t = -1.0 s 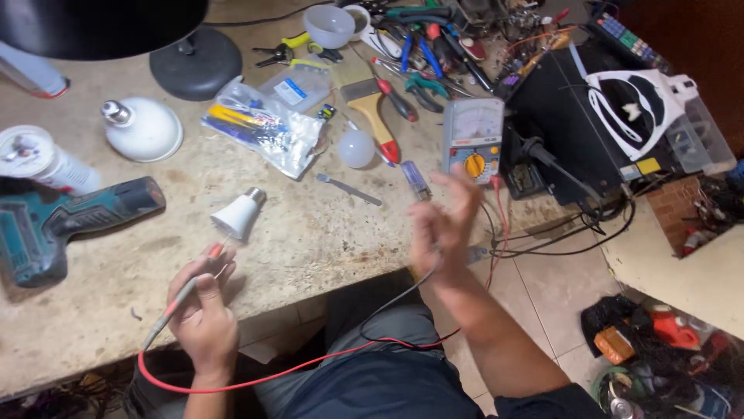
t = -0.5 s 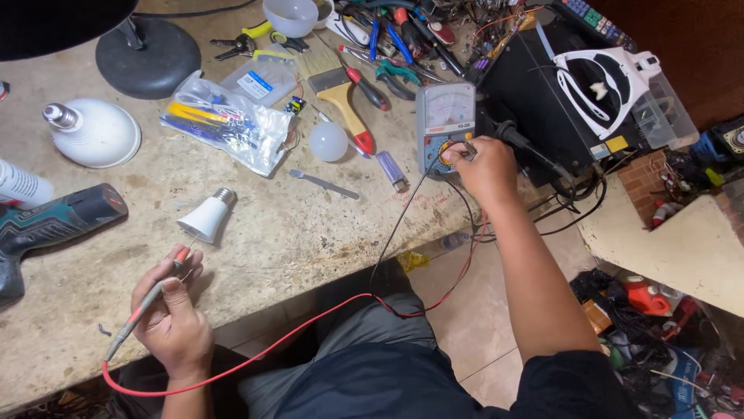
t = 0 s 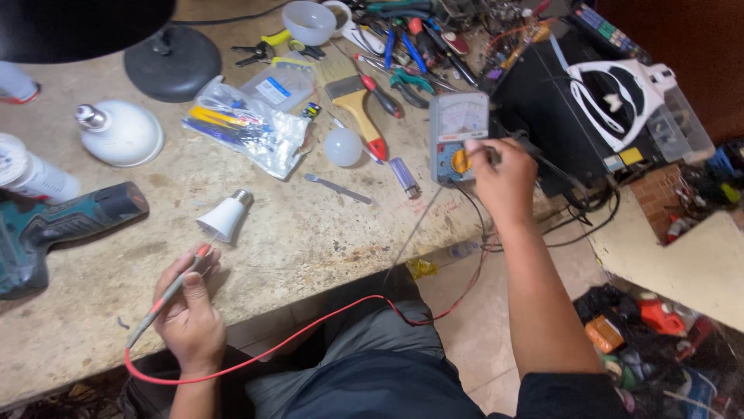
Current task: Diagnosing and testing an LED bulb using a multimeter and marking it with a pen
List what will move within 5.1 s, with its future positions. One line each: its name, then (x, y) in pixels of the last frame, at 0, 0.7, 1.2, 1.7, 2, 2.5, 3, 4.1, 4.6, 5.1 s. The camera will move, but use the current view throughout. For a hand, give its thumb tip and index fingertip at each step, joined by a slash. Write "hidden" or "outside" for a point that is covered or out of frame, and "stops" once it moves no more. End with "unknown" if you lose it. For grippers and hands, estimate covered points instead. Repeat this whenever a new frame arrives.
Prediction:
red multimeter probe with grey handle: (170, 292) (180, 287) (169, 291) (172, 287) (170, 287) (171, 283) (168, 269) stops
black multimeter probe with grey handle: (484, 152) (259, 265) (283, 239) (282, 198) (284, 199) (281, 197) stops
left hand: (191, 273)/(188, 257) (201, 266)/(201, 251) (191, 267)/(191, 251) (187, 262)/(183, 259) (186, 261)/(184, 258) (184, 259)/(182, 258) stops
right hand: (474, 148)/(470, 149) (260, 278)/(244, 268) (268, 245)/(263, 236) (251, 197)/(250, 179) (248, 199)/(248, 190) (243, 198)/(243, 197) stops

